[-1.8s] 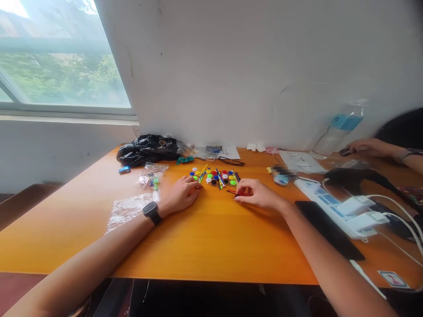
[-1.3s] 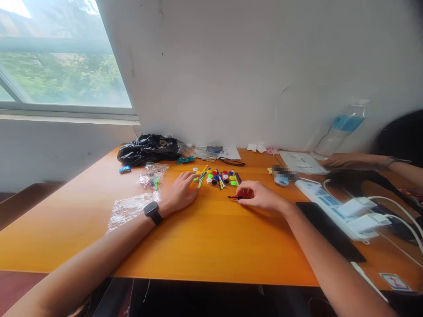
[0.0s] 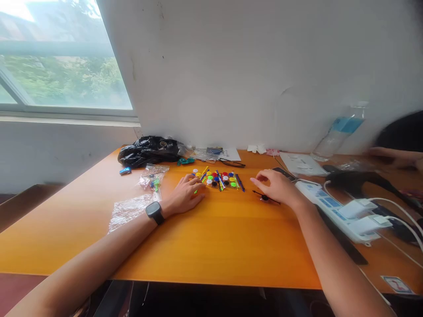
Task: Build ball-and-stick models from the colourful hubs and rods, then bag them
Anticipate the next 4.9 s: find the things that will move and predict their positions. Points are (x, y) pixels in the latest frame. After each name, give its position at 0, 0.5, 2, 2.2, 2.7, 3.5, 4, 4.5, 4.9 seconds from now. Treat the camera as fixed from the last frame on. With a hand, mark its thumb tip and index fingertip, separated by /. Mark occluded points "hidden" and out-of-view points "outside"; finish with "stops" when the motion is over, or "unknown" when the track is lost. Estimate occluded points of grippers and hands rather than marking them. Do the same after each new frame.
green hub: (195, 183) (193, 184) (214, 203) stops
green rod: (196, 192) (197, 193) (212, 216) (211, 218) (214, 196) (215, 197) (213, 200) (217, 202) (219, 202)
left hand: (204, 195)/(208, 188) (201, 192)/(202, 192) (208, 198)/(210, 194) (210, 202)/(210, 200) (206, 198)/(210, 194) (208, 197)/(205, 200) (205, 201)/(203, 202) (212, 210)/(220, 205) (213, 210)/(220, 208)
right hand: (252, 180)/(258, 184) (249, 178)/(254, 184) (218, 214)/(218, 216) (218, 218)/(217, 218) (219, 200)/(219, 200) (219, 199)/(223, 201) (218, 202)/(222, 204) (221, 202)/(221, 203) (225, 193)/(224, 196)

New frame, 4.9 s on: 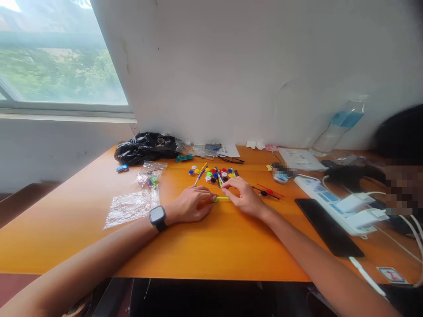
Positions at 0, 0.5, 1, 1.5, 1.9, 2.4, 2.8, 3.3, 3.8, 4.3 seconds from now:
green hub: (214, 199) (214, 198) (214, 198) (214, 198) (214, 198) (214, 198) (214, 198) (214, 198) (214, 199) (231, 199)
green rod: (217, 198) (214, 198) (214, 198) (214, 198) (214, 198) (214, 198) (214, 198) (214, 198) (214, 200) (229, 200)
blue rod: (201, 174) (201, 174) (201, 174) (201, 174) (201, 174) (201, 174) (196, 178) (197, 179) (198, 183) (198, 185)
left hand: (211, 206)/(218, 204) (206, 199)/(213, 190) (201, 183)/(204, 180) (197, 186)/(199, 174) (196, 186)/(196, 172) (197, 186)/(202, 181) (195, 187)/(196, 187) (194, 185)/(199, 184) (192, 184)/(196, 191) (192, 187)/(200, 192)
right hand: (223, 189)/(222, 191) (226, 183)/(225, 186) (232, 175)/(232, 190) (231, 176)/(231, 189) (229, 178)/(229, 191) (227, 180)/(228, 193) (226, 182)/(228, 194) (225, 184)/(226, 195) (219, 202)/(212, 196) (230, 201)/(230, 204)

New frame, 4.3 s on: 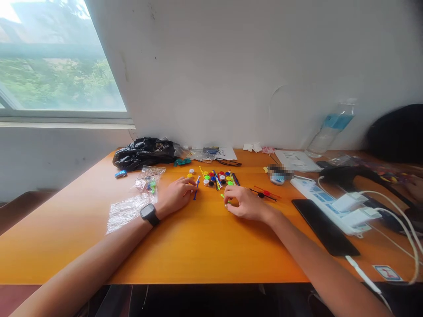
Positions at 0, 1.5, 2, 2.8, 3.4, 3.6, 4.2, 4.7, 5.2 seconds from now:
green hub: (229, 202) (250, 198) stops
green rod: (227, 203) (251, 198) stops
blue rod: (196, 189) (211, 216) (209, 206) (212, 200) (214, 202) (216, 199) (217, 200) (211, 206) (211, 206)
left hand: (191, 190)/(199, 195) (211, 214)/(215, 202) (210, 210)/(208, 213) (207, 202)/(210, 202) (209, 206)/(211, 207) (210, 206)/(215, 203) (209, 206)/(215, 205) (201, 191)/(208, 180) (193, 188)/(197, 175)
right hand: (229, 204)/(229, 207) (218, 213)/(217, 215) (216, 207)/(216, 208) (219, 202)/(220, 203) (219, 202)/(220, 203) (221, 199)/(221, 200) (226, 183)/(233, 195) (226, 184)/(236, 205) (222, 187)/(223, 197)

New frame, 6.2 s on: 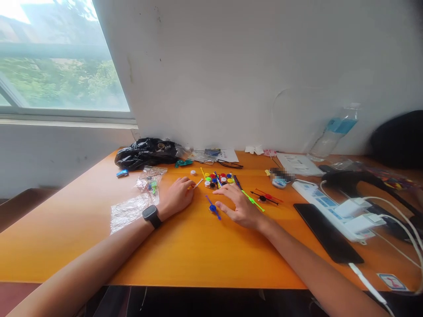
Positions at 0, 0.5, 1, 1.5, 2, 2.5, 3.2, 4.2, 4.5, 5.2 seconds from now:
blue hub: (213, 208) (213, 208) (213, 208) (213, 208) (213, 208) (214, 209) hidden (256, 202) stops
blue rod: (213, 208) (213, 208) (213, 208) (213, 208) (213, 208) (211, 204) (250, 199) (259, 204) stops
yellow hub: hidden hidden hidden hidden hidden hidden (204, 206) (215, 203) stops
yellow rod: (203, 173) (203, 173) (203, 173) (203, 173) (201, 185) (204, 194) (211, 210) (222, 198) (218, 193) (218, 199)
left hand: (194, 189)/(196, 188) (192, 185)/(194, 185) (192, 186)/(200, 180) (201, 190)/(204, 181) (201, 191)/(202, 187) (200, 197)/(192, 202) (205, 215)/(214, 209) (207, 207)/(213, 203) (208, 203)/(209, 195) (209, 204)/(218, 199)
right hand: (218, 204)/(213, 196) (218, 204)/(213, 196) (218, 204)/(212, 198) (217, 204)/(212, 198) (218, 204)/(212, 199) (217, 213)/(210, 213) (252, 200)/(251, 201) (230, 199)/(221, 198) (225, 196)/(218, 194) (220, 199)/(221, 195)

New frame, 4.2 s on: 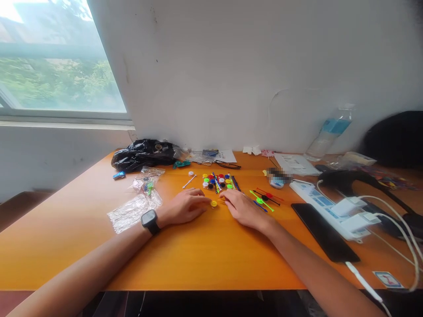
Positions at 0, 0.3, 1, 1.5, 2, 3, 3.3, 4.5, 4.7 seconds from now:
yellow rod: (221, 199) (216, 194) (216, 200) (217, 202) (215, 200) (220, 202) (219, 202) (212, 203) (212, 203)
left hand: (206, 208)/(211, 204) (206, 204)/(207, 196) (208, 205)/(216, 199) (209, 209)/(220, 203) (209, 208)/(216, 206) (207, 209)/(215, 208) (208, 209)/(214, 208) (193, 190)/(196, 174) (193, 190)/(196, 177)
right hand: (228, 200)/(220, 199) (223, 197)/(217, 194) (219, 200)/(219, 195) (219, 201)/(220, 198) (217, 199)/(218, 199) (225, 189)/(225, 192) stops

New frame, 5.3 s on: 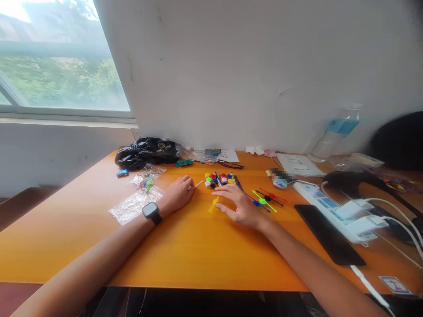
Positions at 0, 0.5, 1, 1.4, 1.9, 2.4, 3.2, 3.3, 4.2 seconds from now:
yellow hub: (215, 203) (230, 205) (244, 206) (257, 207) stops
yellow rod: (214, 204) (227, 205) (242, 205) (257, 206) stops
white hub: hidden hidden hidden (208, 203) (210, 203) (214, 207) (214, 207) (215, 207) (215, 204)
white rod: (198, 184) (198, 185) (208, 196) (210, 212) (205, 222) (214, 202) stops
left hand: (195, 186)/(192, 190) (195, 187)/(193, 191) (203, 201)/(201, 206) (209, 205)/(210, 206) (206, 201)/(212, 204) (213, 204)/(215, 207) stops
right hand: (219, 204)/(214, 198) (231, 207)/(230, 209) (241, 197)/(236, 196) (218, 212)/(218, 215) (212, 221)/(211, 223) (215, 205)/(215, 205) (218, 206)/(216, 208) (219, 204)/(216, 207) (221, 202)/(218, 205)

